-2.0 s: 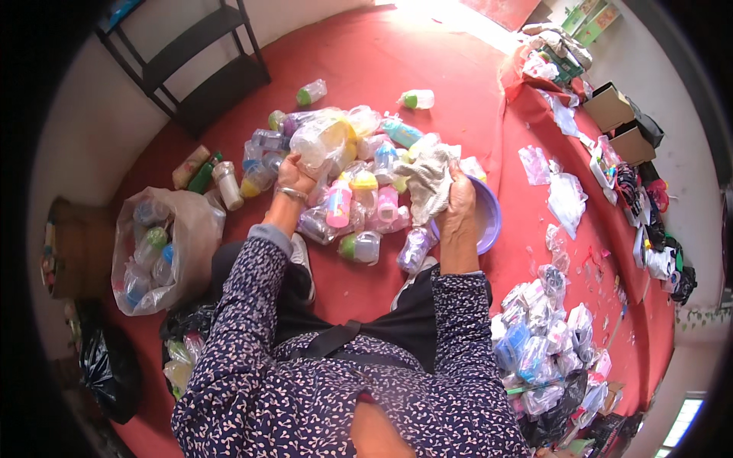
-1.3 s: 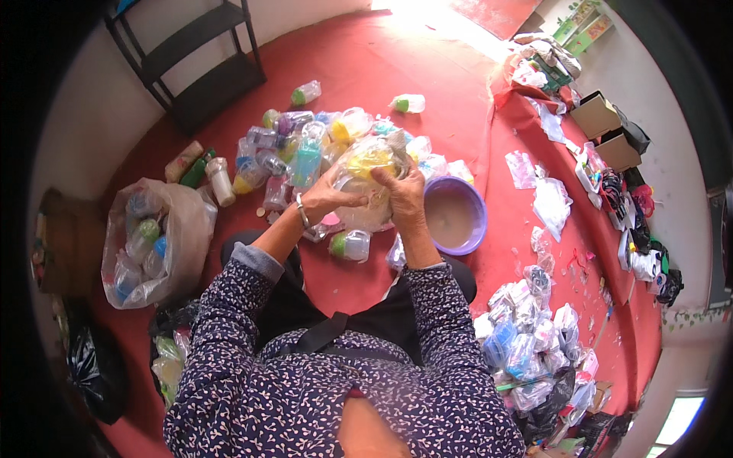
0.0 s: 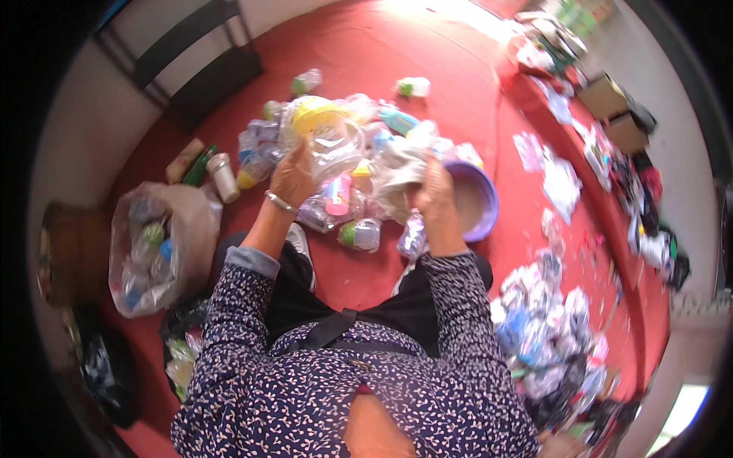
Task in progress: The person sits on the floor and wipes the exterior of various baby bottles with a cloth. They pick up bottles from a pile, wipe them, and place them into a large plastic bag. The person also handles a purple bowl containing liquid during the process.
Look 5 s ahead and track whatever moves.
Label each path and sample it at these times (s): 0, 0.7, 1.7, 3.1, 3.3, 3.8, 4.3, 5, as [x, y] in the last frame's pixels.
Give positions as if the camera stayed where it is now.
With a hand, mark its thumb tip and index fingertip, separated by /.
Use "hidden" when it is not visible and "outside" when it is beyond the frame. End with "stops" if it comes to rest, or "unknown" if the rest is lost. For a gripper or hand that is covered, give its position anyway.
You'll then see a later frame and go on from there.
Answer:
grey wiping cloth: [399, 174] [363, 178] hidden [361, 193] [368, 191] [378, 177] [384, 172] [251, 198]
large clear bottle with yellow lid: [325, 135] [343, 160] [340, 188] [159, 233] stops
left hand: [303, 137]/[325, 130] [304, 145]/[332, 136] [346, 164]/[337, 153] [167, 224]/[160, 234] [167, 219]/[156, 226] [193, 239]/[187, 240] [182, 240]/[178, 242] [140, 310]/[152, 300]
right hand: [418, 148]/[403, 146] [372, 169]/[369, 160] [358, 164]/[359, 152] [367, 163]/[354, 164] [373, 162]/[361, 163] [390, 150]/[379, 148] [393, 146]/[382, 145] [222, 178]/[235, 184]

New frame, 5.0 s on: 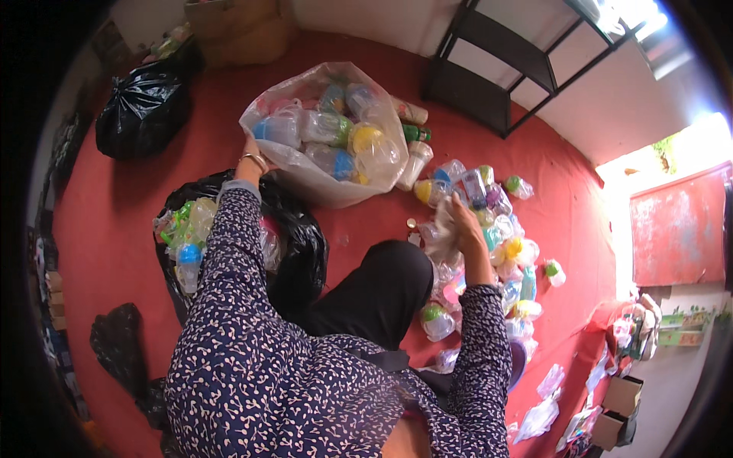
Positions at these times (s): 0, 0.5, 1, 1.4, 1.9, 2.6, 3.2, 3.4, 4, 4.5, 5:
grey wiping cloth: [442, 229] [454, 161] [420, 222] [394, 191] [418, 135] [400, 178] [415, 195] [415, 205] [413, 199] [416, 204] [393, 168]
large translucent plastic bag: [325, 134] [339, 136] [344, 135] [329, 131] [338, 131] [329, 139] [332, 152] [332, 157] [342, 159] [329, 161] [321, 136]
left hand: [249, 133]/[263, 141] [267, 119]/[260, 124] [248, 137]/[257, 147] [357, 166]/[355, 198] [344, 191]/[349, 204] [277, 94]/[269, 92] [286, 91]/[278, 66] [303, 83]/[289, 79] [319, 84]/[335, 57] [338, 61]/[340, 61] [331, 71]/[337, 52]
right hand: [451, 195]/[442, 203] [470, 142]/[464, 139] [421, 194]/[417, 198] [402, 162]/[399, 171] [431, 109]/[431, 115] [404, 146]/[403, 146] [407, 168]/[404, 159] [405, 174]/[403, 171] [410, 172]/[404, 165] [406, 178]/[421, 179] [381, 146]/[387, 152]

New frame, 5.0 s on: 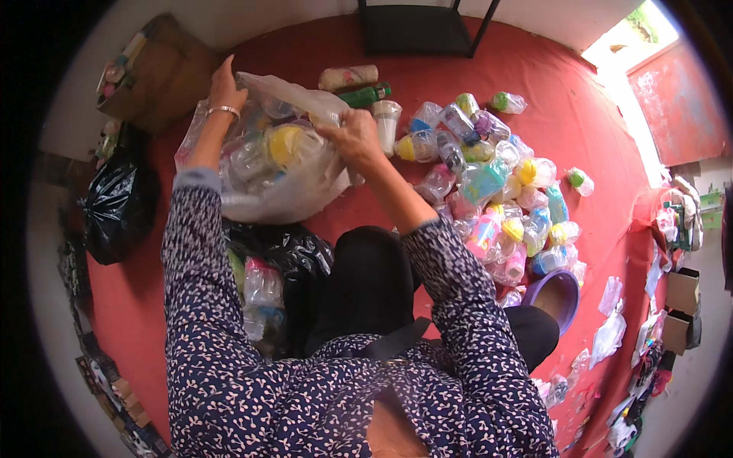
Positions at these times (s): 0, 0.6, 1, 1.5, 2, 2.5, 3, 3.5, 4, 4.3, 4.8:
grey wiping cloth: [350, 155] [395, 163] [487, 237] [501, 296] [527, 254] [531, 252] [519, 246] [520, 227] [486, 245] [502, 273] [525, 292]
large translucent plastic bag: [273, 151] [278, 153] [275, 157] [289, 155] [287, 162] stops
left hand: [243, 86]/[238, 65] [267, 159]/[257, 168] [271, 207]/[303, 226] [244, 199]/[248, 212] [472, 237]/[462, 202] [526, 240]/[526, 233] [514, 217]/[534, 243] [511, 207]/[510, 207] [487, 172]/[489, 179] [478, 170]/[482, 168] [484, 295]/[481, 284]
right hand: [323, 139]/[337, 139] [386, 111]/[388, 118] [492, 189]/[487, 196] [520, 256]/[517, 262] [539, 247]/[549, 229] [557, 263]/[570, 252] [517, 240]/[523, 240] [544, 234]/[532, 226] [480, 263]/[487, 241] [516, 259]/[507, 261] [540, 275]/[538, 263]

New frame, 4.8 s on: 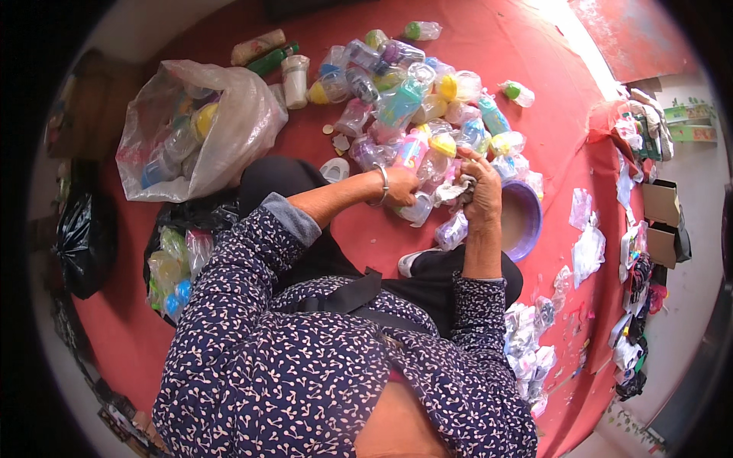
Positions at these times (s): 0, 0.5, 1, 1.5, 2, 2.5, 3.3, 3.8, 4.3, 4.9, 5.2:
grey wiping cloth: [454, 189] [444, 182] [433, 166] [432, 159] [416, 163] [521, 148] hidden hidden [417, 140] [476, 152] [457, 169]
teal cartoon bottle in clear wrap: [403, 100] [403, 100] [403, 100] [403, 100] [403, 100] [403, 100] [403, 100] [403, 100] [409, 108] [455, 116] [430, 128]
left hand: [414, 205]/[410, 196] [408, 216]/[407, 203] [420, 195]/[431, 188] [416, 107]/[415, 88] [421, 143]/[427, 155] [385, 103]/[377, 95] [436, 160]/[442, 154] [426, 138]/[428, 130] [441, 160]/[447, 156] [427, 86]/[433, 86] [446, 116]/[446, 106]
right hand: [464, 167]/[460, 156] [455, 148]/[448, 145] [442, 126]/[444, 127] [448, 139]/[447, 141] [420, 161]/[428, 141] [519, 139]/[519, 143] [414, 136]/[428, 148] [396, 122]/[409, 127] [415, 118]/[414, 119] [467, 117]/[454, 100] [461, 139]/[452, 132]

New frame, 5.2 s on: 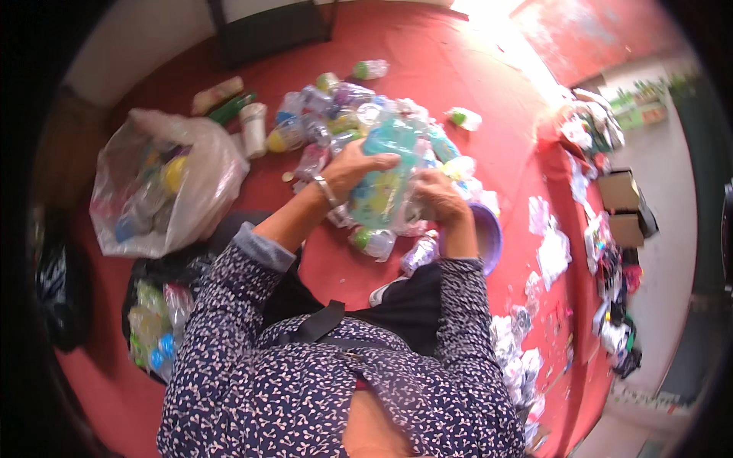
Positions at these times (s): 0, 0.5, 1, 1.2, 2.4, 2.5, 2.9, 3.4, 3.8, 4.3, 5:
grey wiping cloth: [415, 206] [408, 170] [398, 218] [428, 209] hidden hidden hidden [411, 173] [429, 200] [461, 175] [436, 179]
teal cartoon bottle in clear wrap: [386, 172] [377, 162] [382, 158] [412, 152] [406, 182] [411, 184] [403, 176] [385, 155] [398, 176] [398, 185] [396, 153]
left hand: [400, 163]/[399, 150] [391, 142]/[386, 138] [393, 138]/[364, 133] [365, 118]/[375, 131] [410, 166]/[407, 154] [418, 171]/[400, 143] [420, 194]/[391, 145] [372, 154]/[388, 154] [382, 179]/[393, 177] [405, 193]/[408, 178] [383, 146]/[395, 145]
right hand: [416, 178]/[406, 172] [407, 169]/[406, 164] [384, 191]/[400, 166] [429, 180]/[412, 167] [440, 160]/[414, 152] [448, 163]/[418, 152] [428, 157]/[423, 161] [415, 175]/[415, 163] [440, 158]/[425, 154] [479, 158]/[475, 160] [452, 162]/[452, 150]

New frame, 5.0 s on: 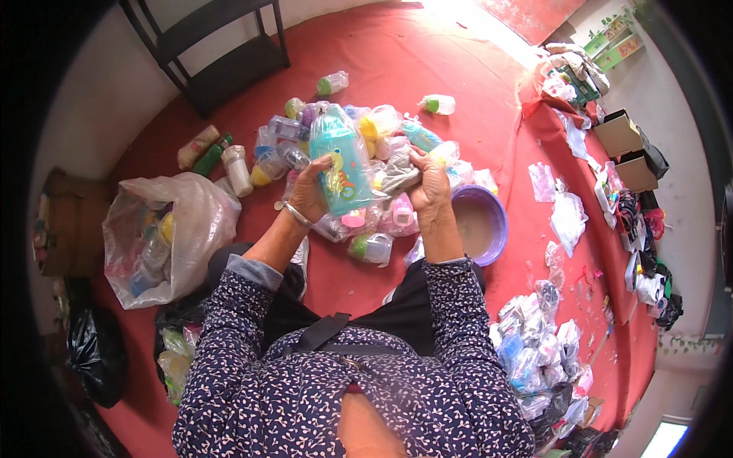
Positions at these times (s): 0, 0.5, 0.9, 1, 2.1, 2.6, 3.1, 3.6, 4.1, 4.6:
grey wiping cloth: [397, 173] [382, 154] [402, 168] [391, 170] [394, 189] [408, 179] [390, 214] [377, 240] [406, 202] [421, 201]
teal cartoon bottle in clear wrap: [340, 160] [320, 163] [315, 143] [322, 148] [148, 218] stops
pink bottle with spout lid: [354, 216] [354, 216] [354, 216] [354, 216] [354, 216] [354, 216] [354, 200] [360, 189] [397, 129] [362, 162]
left hand: [328, 157]/[344, 152] [302, 144]/[322, 141] [299, 143]/[326, 134] [316, 151]/[338, 138] [132, 210]/[142, 214] [307, 182]/[304, 166] [353, 296]/[356, 276] [357, 281]/[357, 263] [353, 151]/[354, 143] [356, 145]/[375, 144]
right hand: [408, 151]/[406, 139] [384, 152]/[390, 137] [411, 153]/[410, 142] [403, 146]/[396, 138] [393, 153]/[382, 157] [406, 147]/[403, 153] [349, 208]/[370, 210] [365, 205]/[364, 203] [419, 171]/[401, 151] [426, 158]/[413, 166]

